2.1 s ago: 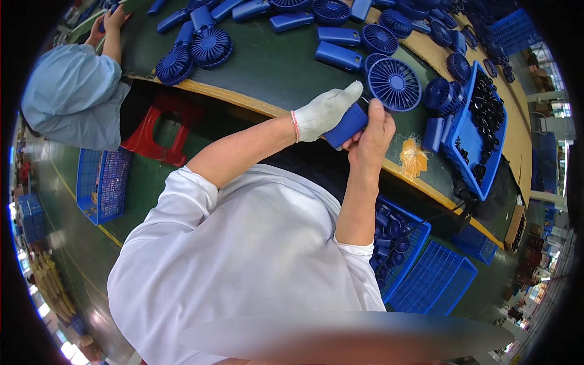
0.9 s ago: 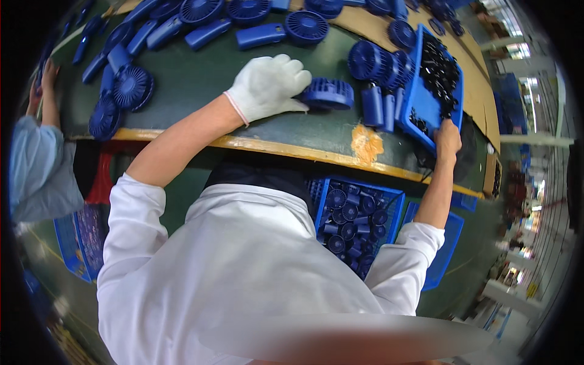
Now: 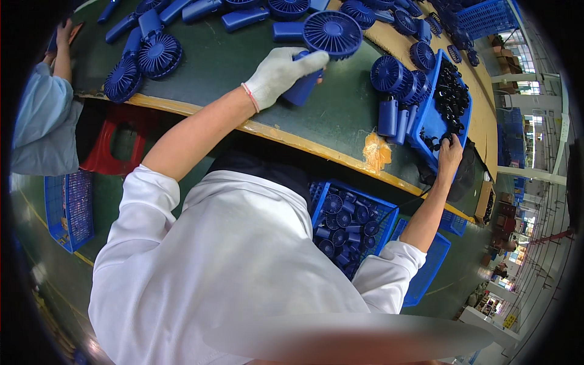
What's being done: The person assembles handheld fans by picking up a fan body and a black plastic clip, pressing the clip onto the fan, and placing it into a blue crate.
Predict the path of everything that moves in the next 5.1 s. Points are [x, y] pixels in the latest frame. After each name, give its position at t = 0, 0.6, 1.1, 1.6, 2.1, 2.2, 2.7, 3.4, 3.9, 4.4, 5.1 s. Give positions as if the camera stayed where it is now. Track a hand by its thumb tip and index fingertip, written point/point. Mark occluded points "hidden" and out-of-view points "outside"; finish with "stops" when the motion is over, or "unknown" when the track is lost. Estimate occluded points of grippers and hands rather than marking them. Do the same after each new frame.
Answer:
blue handheld fan: [318, 55] [339, 77] [336, 86] [339, 86] [341, 90] [340, 91] [341, 93] [341, 92] [341, 99] [377, 152] [387, 110]
blue handheld fan: [301, 31] [301, 31] [301, 31] [301, 31] [301, 31] [301, 31] [301, 31] [301, 31] [301, 31] [301, 31] [325, 50]
black plastic clip: [445, 140] [365, 123] [324, 102] [329, 100] [330, 104] [325, 102] [328, 103] [334, 92] [334, 96] [365, 147] [389, 119]
left hand: [323, 62]/[319, 71] [342, 100]/[337, 103] [335, 115]/[312, 107] [336, 116]/[314, 102] [335, 118]/[315, 106] [333, 115]/[315, 105] [338, 116]/[318, 105] [332, 121]/[328, 106] [333, 134]/[328, 120] [340, 172]/[339, 153] [321, 71]/[320, 47]
right hand: [444, 137]/[451, 132] [372, 122]/[372, 108] [346, 104]/[331, 110] [348, 103]/[331, 107] [353, 109]/[341, 107] [358, 109]/[337, 102] [363, 107]/[335, 88] [345, 88]/[324, 77] [345, 91]/[324, 91] [367, 167]/[370, 115] [374, 106]/[384, 107]

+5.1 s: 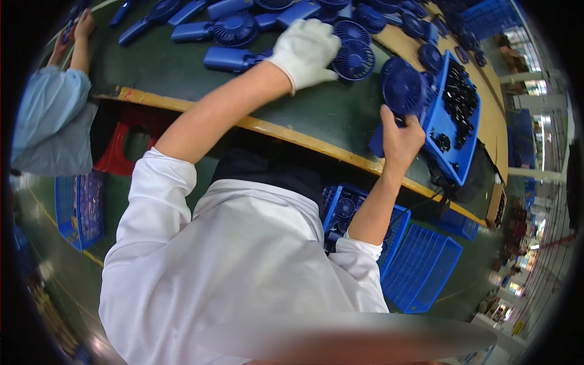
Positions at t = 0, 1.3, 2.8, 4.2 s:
blue handheld fan: [396, 109] hidden hidden [386, 90]
blue handheld fan: [334, 52] [350, 129] [355, 109] [364, 92]
blue handheld fan: [251, 62] [251, 62] [251, 62] [258, 78]
black plastic clip: hidden [466, 121] [351, 114] [364, 94]
left hand: [331, 73]/[329, 50] [344, 143]/[328, 121] [338, 95]/[342, 124] [249, 82]/[248, 64]
right hand: [384, 106]/[393, 107] [460, 119]/[466, 119] [345, 104]/[339, 96] [436, 133]/[441, 134]

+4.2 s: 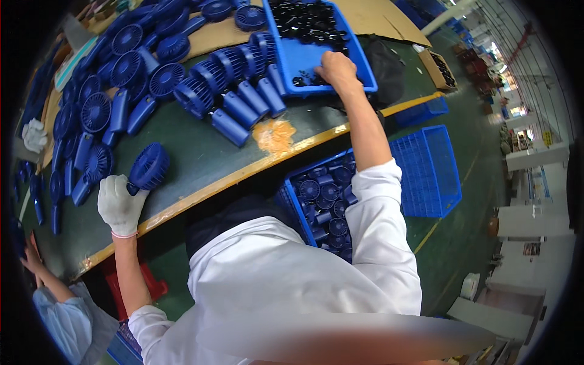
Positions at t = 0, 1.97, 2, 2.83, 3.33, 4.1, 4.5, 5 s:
blue handheld fan: [222, 91] [222, 91] [222, 91] [222, 91] [205, 108] [329, 190] hidden hidden
blue handheld fan: [210, 110] [210, 110] [210, 110] [196, 122] [189, 129] [315, 191] [340, 189] hidden
blue handheld fan: [139, 180] [151, 193] [150, 192] [179, 139] [187, 133] [313, 193] [341, 193] hidden
black plastic clip: [320, 75] [169, 204] [169, 204] [191, 141] hidden hidden hidden hidden
left hand: [139, 186]/[124, 179] [166, 204]/[157, 184] [165, 204]/[158, 186] [155, 160]/[157, 149] [151, 155]/[152, 146] [151, 157]/[151, 150] [167, 158]/[164, 152] [177, 162]/[174, 156]
right hand: [318, 67]/[324, 64] [177, 202]/[178, 205] [179, 197]/[178, 203] [178, 162]/[193, 138] [198, 146]/[208, 123] [302, 208]/[312, 205] [333, 186]/[341, 188] [242, 90]/[255, 77]

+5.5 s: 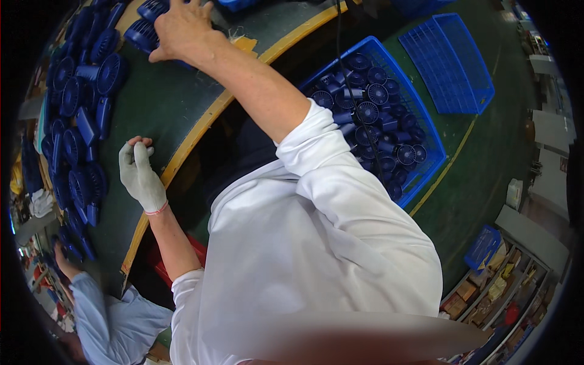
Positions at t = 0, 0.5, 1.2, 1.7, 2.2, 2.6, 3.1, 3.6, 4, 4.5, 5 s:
blue handheld fan: [155, 44] [150, 74] hidden hidden hidden hidden hidden hidden hidden hidden hidden
blue handheld fan: [167, 18] [144, 56] hidden hidden hidden hidden hidden hidden hidden hidden hidden
blue handheld fan: hidden hidden hidden [93, 210] [113, 177] [136, 138] [152, 140] [153, 135] [115, 133] [128, 117] [121, 116]
black plastic clip: hidden hidden hidden hidden hidden hidden outside outside [172, 57] [144, 117] [153, 107]
left hand: [136, 144]/[138, 137] [135, 144]/[136, 139] [149, 147]/[149, 143] [95, 198]/[84, 203] [114, 177]/[107, 184] [150, 139]/[125, 144] [166, 146]/[140, 144] [163, 144]/[144, 147] [124, 138]/[131, 133] [133, 124]/[156, 124] [157, 122]/[139, 117]
right hand: [154, 55]/[161, 28] [163, 85]/[162, 67] [355, 132]/[362, 130] [322, 115]/[321, 114] outside outside outside outside [180, 65]/[176, 58] [154, 128]/[152, 126] [167, 118]/[162, 113]

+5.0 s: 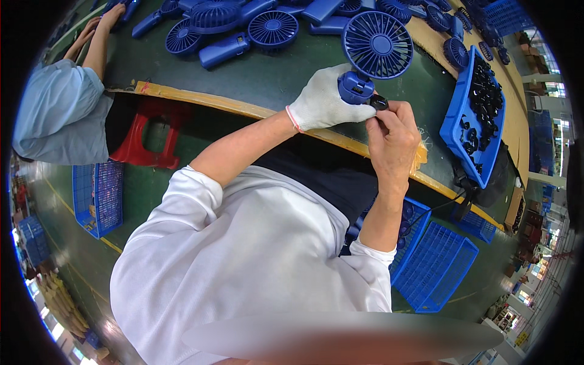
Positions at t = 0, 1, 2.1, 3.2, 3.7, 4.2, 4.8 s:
blue handheld fan: [368, 68] [366, 82] [382, 97] [405, 113] [436, 124] stops
blue handheld fan: [347, 26] [347, 26] [347, 26] [347, 26] [359, 23] [371, 79] [364, 78]
black plastic clip: [378, 103] [366, 116] [367, 111] hidden hidden [437, 127] [437, 127]
black plastic clip: hidden hidden hidden hidden hidden [462, 119] [440, 131]
left hand: [368, 112]/[363, 86] [357, 115]/[358, 100] [382, 124]/[370, 114] [381, 102]/[378, 111] [359, 38]/[349, 21] [356, 93]/[358, 64] [368, 90]/[343, 82]
right hand: [369, 119]/[374, 114] [387, 111]/[385, 107] [372, 125]/[374, 122] [387, 108]/[397, 104] [428, 119]/[440, 130] [457, 122]/[462, 118] [446, 128]/[451, 124]

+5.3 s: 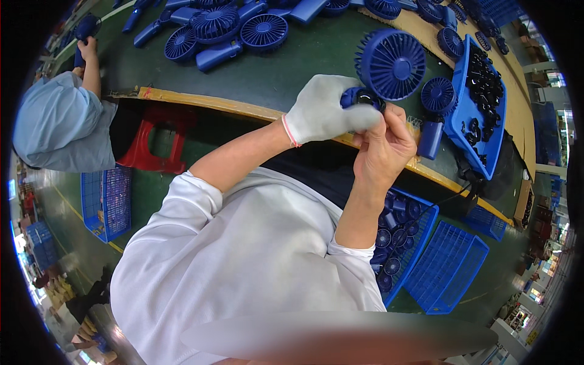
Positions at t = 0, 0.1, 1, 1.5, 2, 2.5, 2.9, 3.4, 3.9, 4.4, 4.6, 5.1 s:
blue handheld fan: [376, 84] [377, 86] [386, 97] [422, 110] [422, 110] [422, 110] [422, 110] [422, 110] [422, 110] [422, 110] [422, 110] hidden
blue handheld fan: [244, 42] [244, 42] [244, 42] [254, 40] [312, 79] [309, 80] [307, 75] [300, 54] [353, 95] [346, 96] [353, 97] [400, 94]
black plastic clip: [367, 98] [365, 101] [390, 114] [401, 113] [411, 113] [420, 113] [420, 113] [420, 113] [420, 113] [420, 113] [420, 113] hidden
black plastic clip: hidden hidden hidden hidden hidden hidden [473, 105] [471, 103] [413, 100] [333, 104] [352, 105] [399, 108]
left hand: [372, 106]/[361, 104] [375, 116]/[360, 106] [315, 85]/[314, 78] [266, 43]/[245, 47] [319, 95]/[299, 75] [303, 92]/[296, 70] [307, 89]/[289, 76] [300, 73]/[312, 68] [346, 109]/[336, 122] [348, 108]/[341, 125] [339, 85]/[348, 127] [363, 81]/[359, 71]
right hand: [369, 115]/[374, 109] [374, 115]/[372, 115] [371, 102]/[383, 98] [459, 111]/[465, 122] [472, 127]/[479, 119] [480, 130]/[481, 125] [471, 107]/[475, 104] [468, 101]/[468, 97] [334, 129]/[341, 124] [368, 111]/[340, 107] [373, 95]/[341, 105] [382, 95]/[395, 103]

